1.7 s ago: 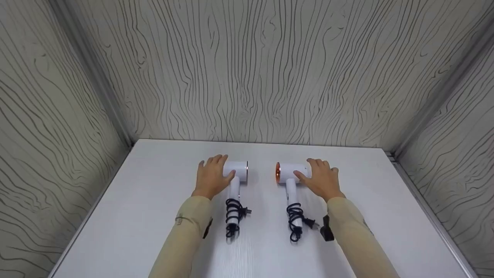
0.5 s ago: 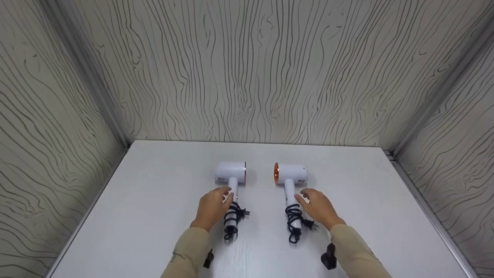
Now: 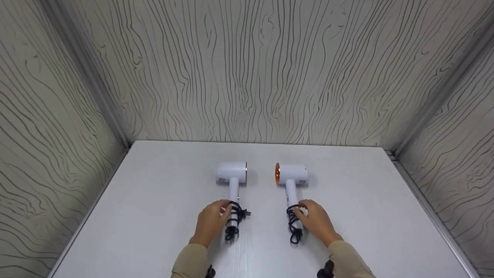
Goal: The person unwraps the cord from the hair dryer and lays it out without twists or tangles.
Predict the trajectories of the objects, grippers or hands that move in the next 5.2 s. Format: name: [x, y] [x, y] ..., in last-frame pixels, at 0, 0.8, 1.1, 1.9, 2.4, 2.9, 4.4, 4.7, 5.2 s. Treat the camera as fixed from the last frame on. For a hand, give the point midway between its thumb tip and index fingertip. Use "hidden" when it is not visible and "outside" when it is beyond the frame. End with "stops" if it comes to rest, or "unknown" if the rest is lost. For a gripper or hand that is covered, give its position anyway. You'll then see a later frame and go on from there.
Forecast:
left hand: [237, 212] [242, 223] [249, 226] [259, 230] [259, 230] [260, 228] [264, 227] [264, 227] [265, 222]
right hand: [302, 214] [304, 225] [303, 225] [302, 228] [301, 226] [301, 225] [306, 224] [309, 223] [313, 223]

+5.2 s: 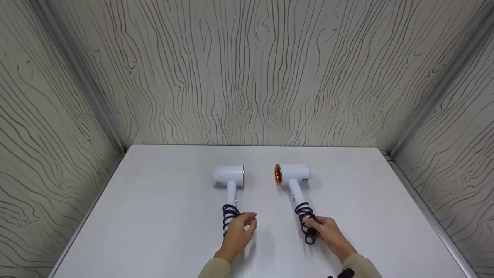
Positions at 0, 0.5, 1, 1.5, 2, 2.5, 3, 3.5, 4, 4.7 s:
white hair dryer with copper ring and black cord: [295, 187] [296, 188] [295, 190] [296, 191] [294, 193] [292, 194] [291, 196] [288, 200] [286, 202] [283, 206]
left hand: [263, 225] [262, 219] [264, 213] [264, 208] [264, 201] [265, 197] [266, 194] [267, 194] [267, 196] [266, 203]
right hand: [311, 225] [315, 227] [317, 231] [321, 233] [322, 235] [320, 238] [323, 238] [322, 240] stops

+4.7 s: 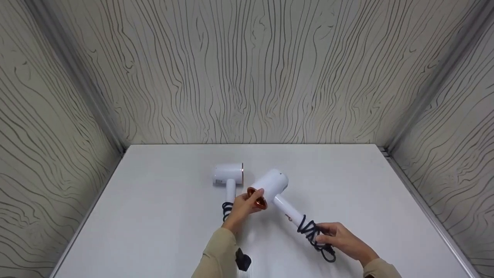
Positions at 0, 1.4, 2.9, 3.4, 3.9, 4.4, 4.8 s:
white hair dryer with copper ring and black cord: [282, 202] [281, 202] [280, 196] [275, 188] [267, 184] [266, 185] [268, 189]
left hand: [265, 200] [264, 199] [263, 198] [257, 194] stops
right hand: [319, 237] [328, 239] [323, 228] [317, 233] [314, 235] [318, 227] [320, 214]

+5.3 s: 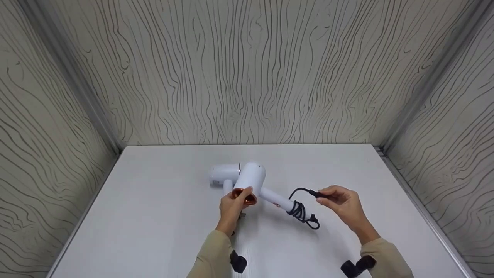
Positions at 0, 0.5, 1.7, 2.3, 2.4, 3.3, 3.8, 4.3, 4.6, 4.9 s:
white hair dryer with copper ring and black cord: [268, 195] [271, 199] [272, 203] [272, 200] [270, 198] [266, 188] [261, 186] stops
left hand: [254, 197] [255, 200] [256, 204] [255, 202] [255, 201] [247, 195] stops
right hand: [324, 205] [331, 197] [349, 199] [349, 205] [348, 208] [344, 224] [342, 230] stops

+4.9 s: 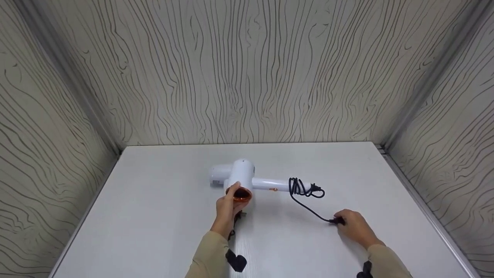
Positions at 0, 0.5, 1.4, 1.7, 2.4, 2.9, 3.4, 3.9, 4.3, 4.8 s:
right hand: [343, 228] [342, 230] [331, 222] [325, 218] [314, 217] [311, 217] [314, 217] [321, 213] [327, 208] [336, 198]

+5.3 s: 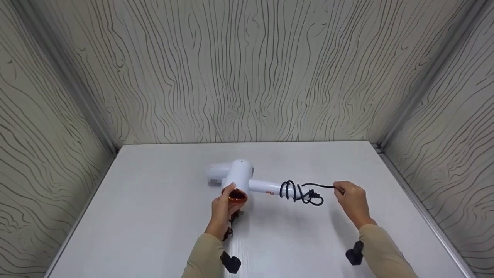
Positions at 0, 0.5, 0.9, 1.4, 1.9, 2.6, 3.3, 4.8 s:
right hand: [341, 194] [336, 210] [331, 219] [330, 223] [329, 223] [321, 216] [309, 210] [309, 211]

